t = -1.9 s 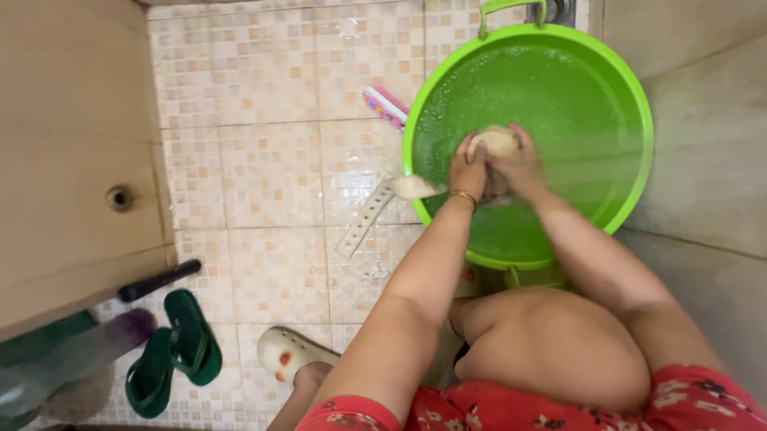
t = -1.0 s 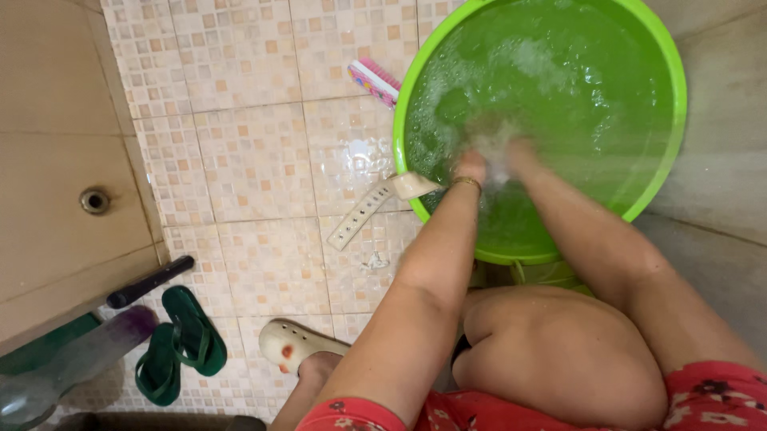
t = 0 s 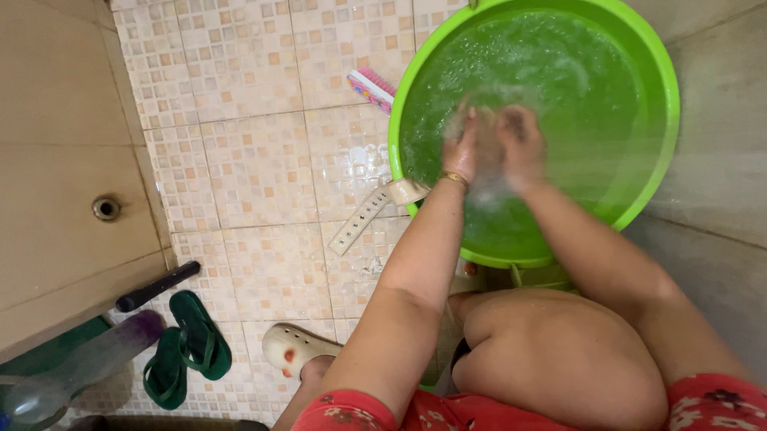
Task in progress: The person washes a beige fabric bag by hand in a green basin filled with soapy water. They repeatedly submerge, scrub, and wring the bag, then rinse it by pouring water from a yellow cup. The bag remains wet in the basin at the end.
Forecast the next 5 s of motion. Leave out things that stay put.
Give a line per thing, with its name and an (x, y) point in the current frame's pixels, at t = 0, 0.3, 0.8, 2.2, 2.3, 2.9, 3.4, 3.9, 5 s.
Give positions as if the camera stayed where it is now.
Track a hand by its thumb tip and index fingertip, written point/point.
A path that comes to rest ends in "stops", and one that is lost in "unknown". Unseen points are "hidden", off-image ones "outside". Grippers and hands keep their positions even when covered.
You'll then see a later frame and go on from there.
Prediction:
beige fabric bag with eyelet strap: (487, 144) (493, 161) (492, 164) (486, 156) (488, 151) (508, 125) (505, 153) (490, 143) (493, 161)
left hand: (483, 119)/(480, 108) (489, 122)/(492, 127) (483, 118)/(471, 110) (475, 119)/(479, 126) (478, 122)/(477, 131) (452, 113)/(451, 118) (491, 127)/(485, 136) (482, 112)/(485, 115) (477, 125)/(481, 138)
right hand: (503, 126)/(508, 113) (498, 131)/(499, 133) (488, 140)/(492, 132) (493, 120)/(491, 120) (490, 128)/(491, 127) (552, 103)/(559, 97) (490, 159)/(508, 123) (497, 115)/(496, 125) (499, 134)/(499, 137)

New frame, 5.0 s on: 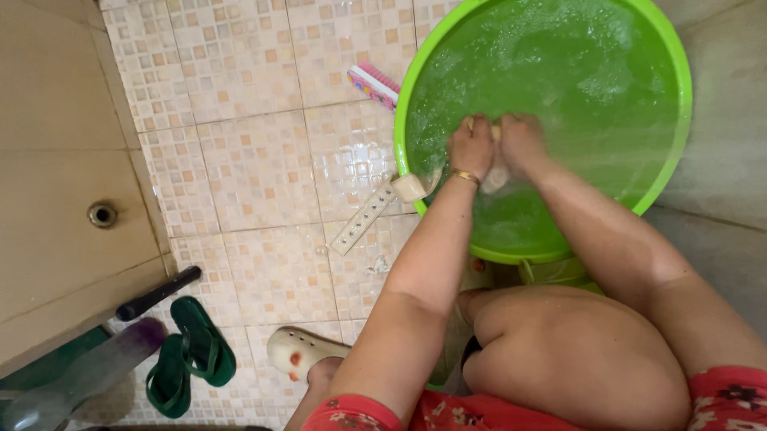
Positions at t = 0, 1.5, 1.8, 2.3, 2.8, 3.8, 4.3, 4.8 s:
beige fabric bag with eyelet strap: (496, 156) (568, 112) (513, 151) (510, 132) (499, 156) (510, 148) (517, 139) (526, 141)
left hand: (479, 119)/(483, 133) (489, 136)/(483, 121) (491, 146)/(510, 151) (509, 120)/(534, 122) (493, 143)/(505, 146) (480, 121)/(502, 115) (480, 131)/(458, 124) (493, 124)/(495, 115)
right hand: (502, 128)/(502, 131) (561, 131)/(600, 83) (525, 145)/(533, 118) (469, 189)/(485, 157) (504, 137)/(504, 137) (552, 122)/(544, 112) (529, 131)/(546, 118) (581, 102)/(556, 112)

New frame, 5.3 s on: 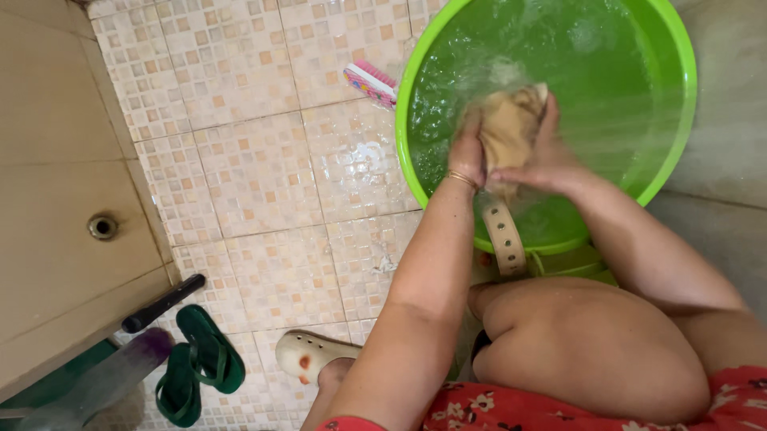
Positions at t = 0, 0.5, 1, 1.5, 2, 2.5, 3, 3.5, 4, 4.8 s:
beige fabric bag with eyelet strap: (509, 132) (485, 141) (476, 150) (491, 143) (481, 135) (492, 139) (484, 141) (500, 149) (484, 136) (488, 148)
left hand: (473, 107)/(480, 102) (485, 115)/(471, 99) (448, 113)/(453, 116) (499, 125)/(506, 115) (469, 106)/(476, 108) (458, 105)/(486, 103) (461, 108)/(472, 108) (484, 118)/(467, 118) (449, 116)/(463, 118) (475, 121)/(489, 110)
right hand: (493, 175)/(554, 91) (497, 151)/(496, 137) (475, 174)/(494, 117) (472, 173)/(480, 136) (477, 170)/(490, 104) (500, 154)/(498, 108) (472, 125)/(491, 115) (501, 134)/(499, 131) (487, 127)/(487, 116) (470, 144)/(481, 136)

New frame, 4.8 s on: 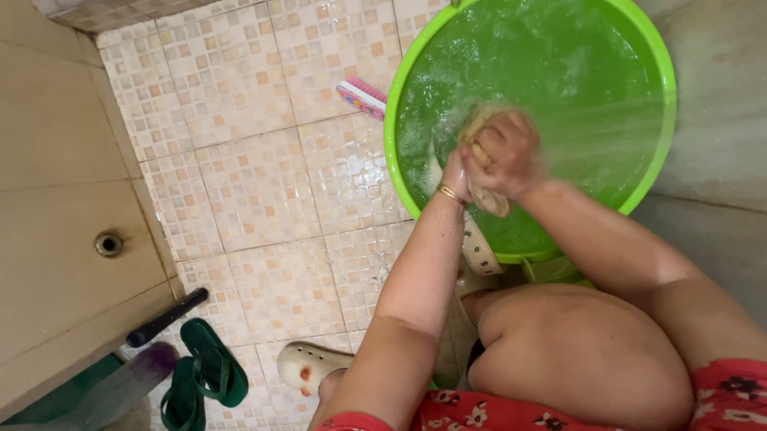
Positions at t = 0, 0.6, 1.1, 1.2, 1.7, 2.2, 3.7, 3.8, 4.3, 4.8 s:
beige fabric bag with eyelet strap: (484, 153) (480, 141) (501, 116) (508, 120) (472, 135) (484, 127) (506, 139) (501, 142) (502, 147) (500, 150)
left hand: (472, 128)/(486, 117) (455, 123)/(484, 122) (483, 139)/(449, 104) (480, 139)/(444, 94) (458, 142)/(429, 88) (478, 155)/(481, 95) (484, 142)/(460, 131) (486, 152)/(458, 136) (490, 148)/(490, 144) (468, 137)/(494, 124)
right hand: (465, 147)/(475, 140) (486, 131)/(495, 108) (514, 135)/(515, 104) (535, 136)/(538, 100) (519, 156)/(520, 113) (479, 170)/(513, 109) (546, 140)/(560, 112) (513, 154)/(538, 115) (503, 168)/(508, 141) (503, 139)/(499, 132)

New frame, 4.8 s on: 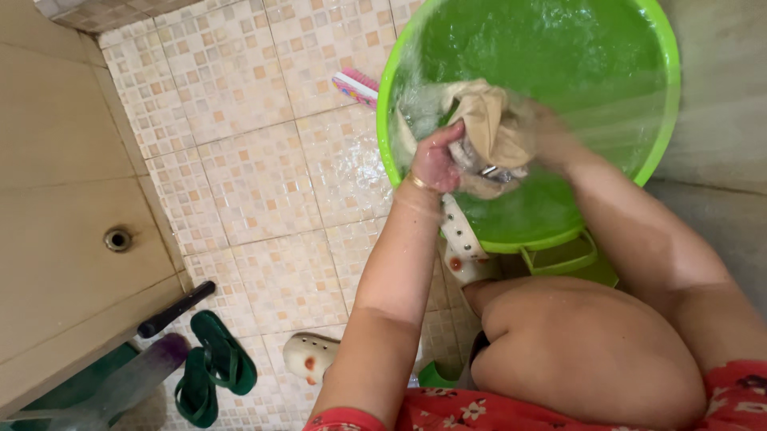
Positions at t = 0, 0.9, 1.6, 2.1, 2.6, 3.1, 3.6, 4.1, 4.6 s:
beige fabric bag with eyelet strap: (491, 134) (488, 121) (511, 112) (488, 140) (492, 135) (514, 120) (494, 130) (498, 103) (501, 115)
left hand: (457, 122)/(484, 107) (452, 107)/(475, 102) (471, 132)/(471, 111) (493, 140)/(470, 106) (473, 153)/(467, 142) (472, 124)/(469, 110) (474, 132)/(480, 103) (462, 118)/(457, 93) (467, 110)/(463, 94)
right hand: (495, 122)/(491, 115) (541, 82)/(495, 93) (551, 82)/(536, 69) (494, 100)/(488, 89) (495, 135)/(502, 121) (534, 127)/(560, 92) (505, 130)/(505, 104) (513, 119)/(522, 75) (516, 122)/(512, 98)

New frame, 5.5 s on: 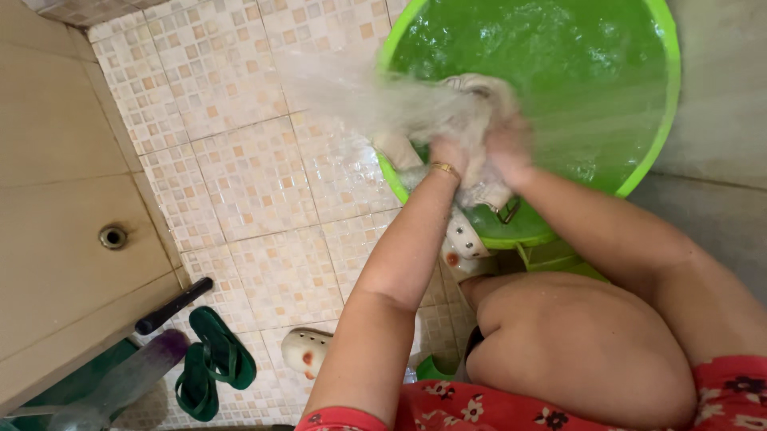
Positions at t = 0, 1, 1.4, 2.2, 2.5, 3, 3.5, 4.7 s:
beige fabric bag with eyelet strap: (479, 134) (506, 127) (466, 121) (476, 121) (467, 121) (472, 130) (476, 131) (494, 121)
left hand: (463, 102)/(465, 105) (479, 117)/(506, 136) (425, 103)/(477, 99) (459, 104)/(454, 103) (437, 93)/(489, 105) (458, 113)/(462, 118) (480, 127)/(458, 117) (469, 167)/(456, 122)
right hand: (487, 110)/(480, 119) (527, 98)/(531, 78) (456, 174)/(469, 132) (480, 120)/(490, 95) (464, 131)/(473, 108) (483, 102)/(481, 109) (472, 129)/(494, 101) (515, 125)/(522, 96)

